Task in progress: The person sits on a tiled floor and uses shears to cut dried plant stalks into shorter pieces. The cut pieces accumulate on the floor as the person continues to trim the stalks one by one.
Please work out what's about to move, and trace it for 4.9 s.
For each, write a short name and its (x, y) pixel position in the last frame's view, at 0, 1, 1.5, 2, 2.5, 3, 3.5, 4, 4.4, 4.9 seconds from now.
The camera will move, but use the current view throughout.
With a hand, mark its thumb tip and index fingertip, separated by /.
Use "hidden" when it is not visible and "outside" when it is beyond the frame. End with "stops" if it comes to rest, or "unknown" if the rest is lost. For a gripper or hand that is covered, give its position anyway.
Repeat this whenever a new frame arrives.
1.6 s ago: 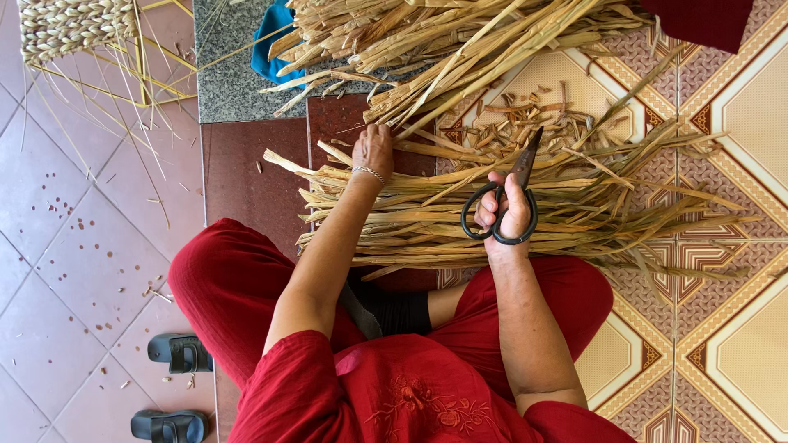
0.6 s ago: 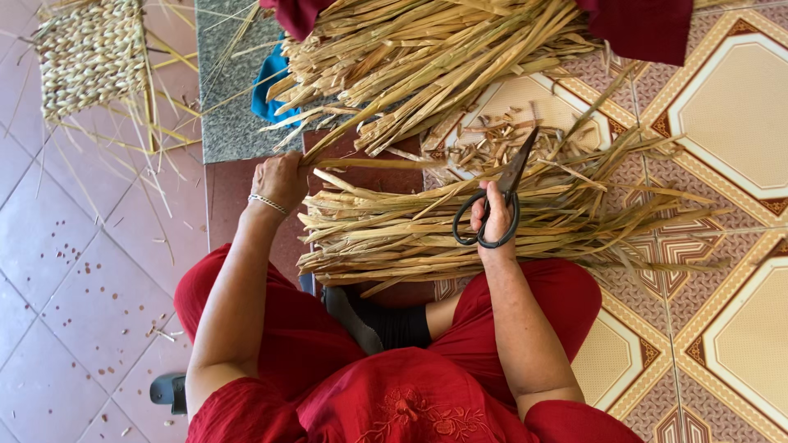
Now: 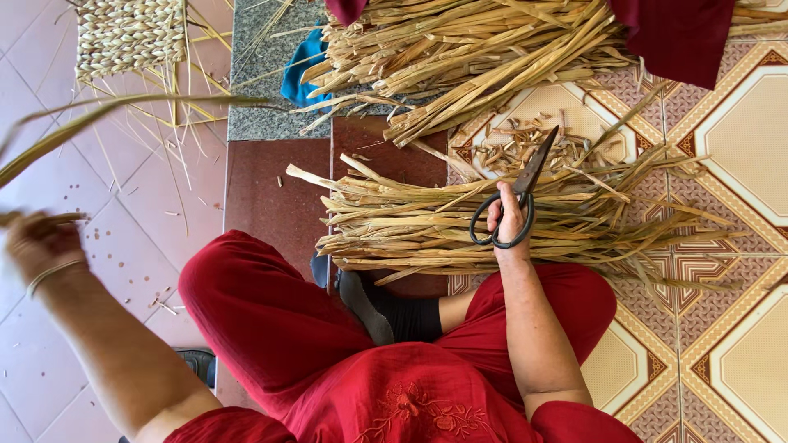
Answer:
black-handled metal shears: (520, 192) (535, 198) (550, 197) (497, 196) (467, 208) (468, 209) (471, 209) (470, 205) stops
small bunch of dried stalks: (80, 123) (401, 205) (417, 211) (426, 174) (419, 166) (421, 167) (421, 163) (400, 161) stops
left hand: (11, 209)/(21, 207) (462, 225)/(470, 223) (461, 221)/(451, 219) (435, 181)/(435, 183) (428, 172)/(428, 178) (429, 174)/(431, 182) (429, 167)/(437, 168) (415, 166)/(416, 162) stops
right hand: (507, 186)/(497, 187) (487, 211)/(513, 186) (504, 215)/(526, 184) (494, 210)/(480, 193) (464, 219)/(458, 201) (466, 219)/(462, 206) (468, 217)/(458, 214) (475, 220)/(459, 204) (476, 215)/(460, 210) (474, 220)/(462, 202)

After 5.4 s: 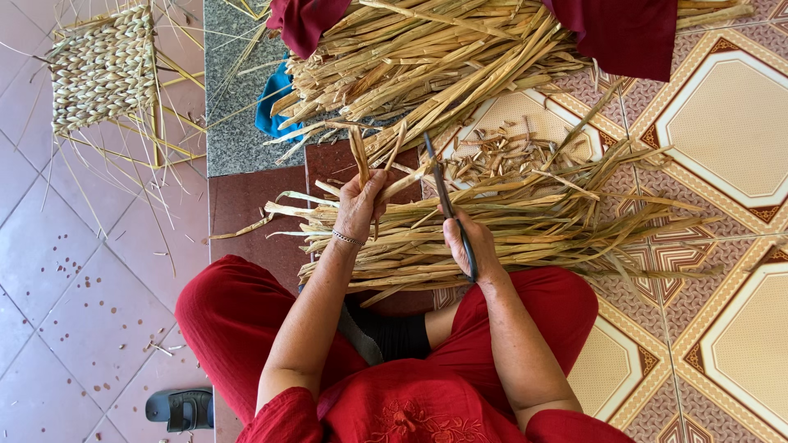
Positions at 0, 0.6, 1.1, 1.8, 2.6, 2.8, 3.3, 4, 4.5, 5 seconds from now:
black-handled metal shears: (446, 204) (442, 206) (469, 203) (507, 187) (616, 216) (634, 236) (639, 242) (531, 230) (536, 224) (552, 223)
small bunch of dried stalks: (368, 178) (391, 187) (399, 180) (200, 103) (394, 213) (403, 222) hidden hidden hidden hidden
left hand: (382, 174)/(389, 178) (405, 193)/(403, 195) (405, 189)/(408, 189) (211, 110)/(211, 106) (323, 218)/(333, 221) (320, 227)/(327, 228) (375, 260)/(372, 268) (489, 176)/(487, 173) (489, 173)/(488, 168) (485, 169)/(485, 166)
right hand: (448, 220)/(442, 208) (442, 219)/(440, 212) (473, 205)/(449, 206) (526, 182)/(489, 183) (634, 213)/(607, 195) (652, 230)/(629, 211) (651, 237)/(628, 221) (553, 225)/(508, 227) (553, 224)/(515, 222) (568, 228)/(525, 221)

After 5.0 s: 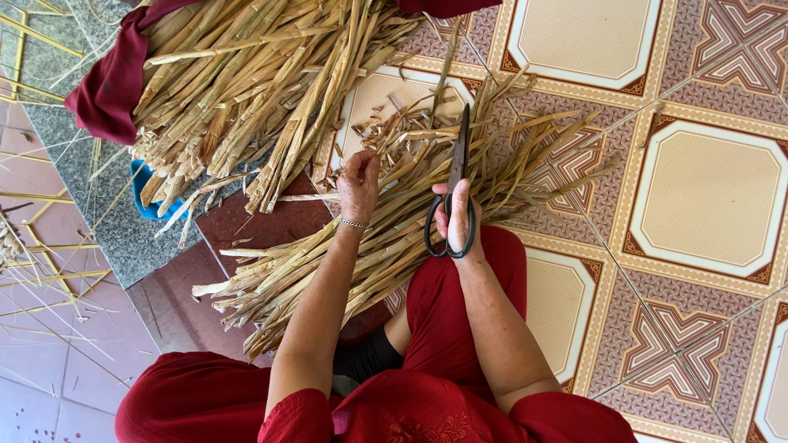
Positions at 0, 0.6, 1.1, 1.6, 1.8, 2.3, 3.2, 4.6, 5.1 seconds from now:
black-handled metal shears: (457, 185) (445, 186) (479, 184) (435, 189) (436, 184) (434, 186) (436, 185) (398, 208) (377, 198)
thick bunch of long dried stalks: hidden hidden hidden hidden (314, 100) (313, 90) (331, 98) (365, 234) (356, 202)
left hand: (376, 158)/(375, 155) (380, 167)/(384, 165) (402, 179)/(402, 172) (368, 173)/(365, 164) (313, 152)/(280, 128) (281, 150)/(266, 127) (320, 160)/(303, 150) (352, 324)/(326, 270) (366, 167)/(364, 159)
right hand: (468, 186)/(436, 191) (454, 184)/(429, 189) (488, 193)/(458, 178) (449, 174)/(413, 193) (449, 173)/(416, 191) (443, 175)/(412, 192) (445, 177)/(416, 193) (367, 203)/(372, 191) (355, 219)/(365, 196)

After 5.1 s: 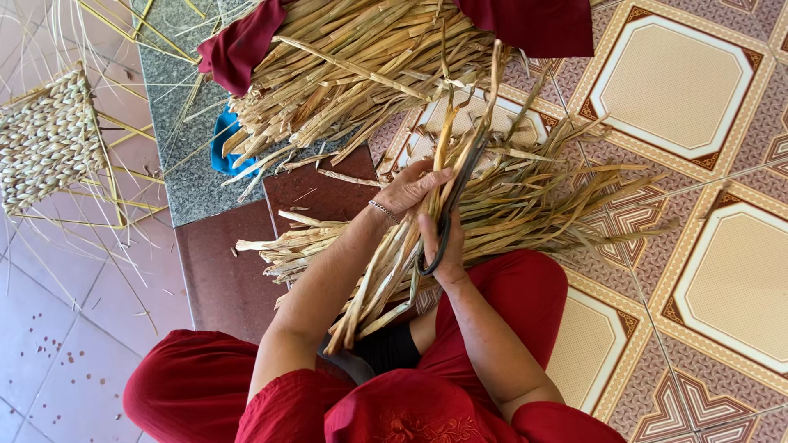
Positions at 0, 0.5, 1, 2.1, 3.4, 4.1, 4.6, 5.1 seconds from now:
black-handled metal shears: (448, 203) (437, 198) (446, 198) (444, 200) (457, 192) (417, 218) stops
thick bunch of long dried stalks: (425, 203) (409, 198) (365, 196) (358, 189) (322, 200) (310, 208) (309, 212) (306, 216)
left hand: (447, 173)/(438, 167) (427, 172)/(430, 167) (384, 163)/(389, 160) (374, 161)/(376, 162) (343, 188)/(343, 181) (329, 193)/(323, 190) (331, 210)/(328, 202) (331, 213)/(331, 201)
right hand: (424, 216)/(435, 199) (430, 212)/(439, 189) (454, 211)/(436, 189) (440, 210)/(428, 204) (463, 199)/(437, 194) (427, 231)/(406, 218) (424, 234)/(404, 216) (423, 238)/(407, 221)

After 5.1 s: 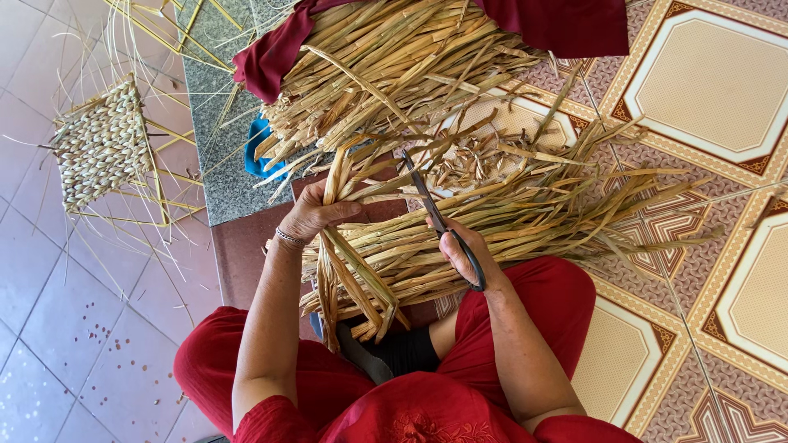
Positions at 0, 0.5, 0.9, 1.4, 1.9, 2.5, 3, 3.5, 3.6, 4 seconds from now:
black-handled metal shears: (435, 217) (433, 220) (441, 216) (453, 209) (438, 213) (452, 199) (474, 199) (449, 224) (445, 215) (445, 209)
thick bunch of long dried stalks: (332, 212) (332, 213) (331, 209) (333, 211) (325, 220) (323, 235) (299, 225) (290, 215) (290, 216) (281, 207)
left hand: (357, 209)/(357, 198) (355, 216)/(361, 188) (347, 190)/(362, 182) (351, 197)/(363, 189) (337, 212)/(348, 203) (334, 240)/(344, 228) (304, 215)/(315, 207) (290, 199)/(306, 188) (290, 201)/(307, 190) (281, 189)/(298, 179)
right hand: (447, 236)/(431, 219) (443, 234)/(428, 224) (442, 235)/(434, 213) (455, 224)/(436, 218) (461, 210)/(422, 221) (479, 197)/(434, 202) (483, 199)/(451, 202) (473, 210)/(428, 229) (469, 199)/(425, 221) (468, 192)/(427, 216)

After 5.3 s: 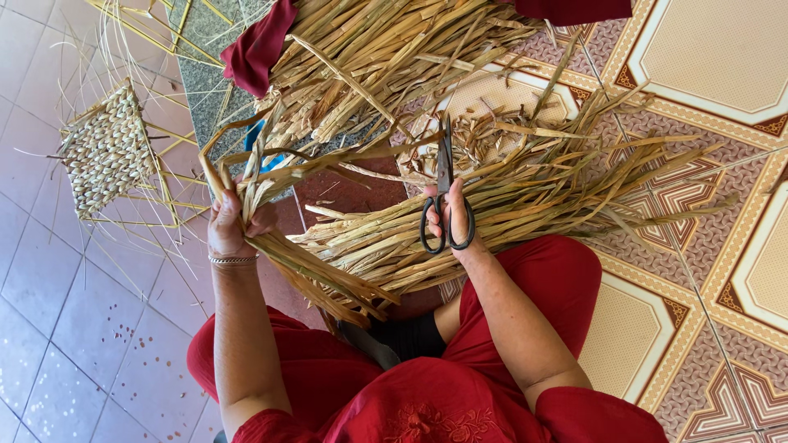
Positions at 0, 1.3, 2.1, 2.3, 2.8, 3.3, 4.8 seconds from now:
black-handled metal shears: (445, 185) (405, 184) (463, 171) (485, 174) (497, 170) (499, 163) (437, 194)
thick bunch of long dried stalks: (241, 209) (231, 220) (238, 225) (243, 223) (243, 220) (210, 215) (415, 193)
left hand: (223, 196)/(249, 177) (214, 206)/(237, 187) (235, 204)/(249, 206) (247, 210)/(254, 208) (241, 207)/(253, 200) (225, 187)/(224, 177) (362, 296)/(358, 281)
right hand: (463, 182)/(426, 194) (414, 161)/(397, 195) (464, 178)/(444, 170) (478, 202)/(469, 161) (504, 182)/(473, 170) (510, 158)/(481, 161) (428, 204)/(435, 214)

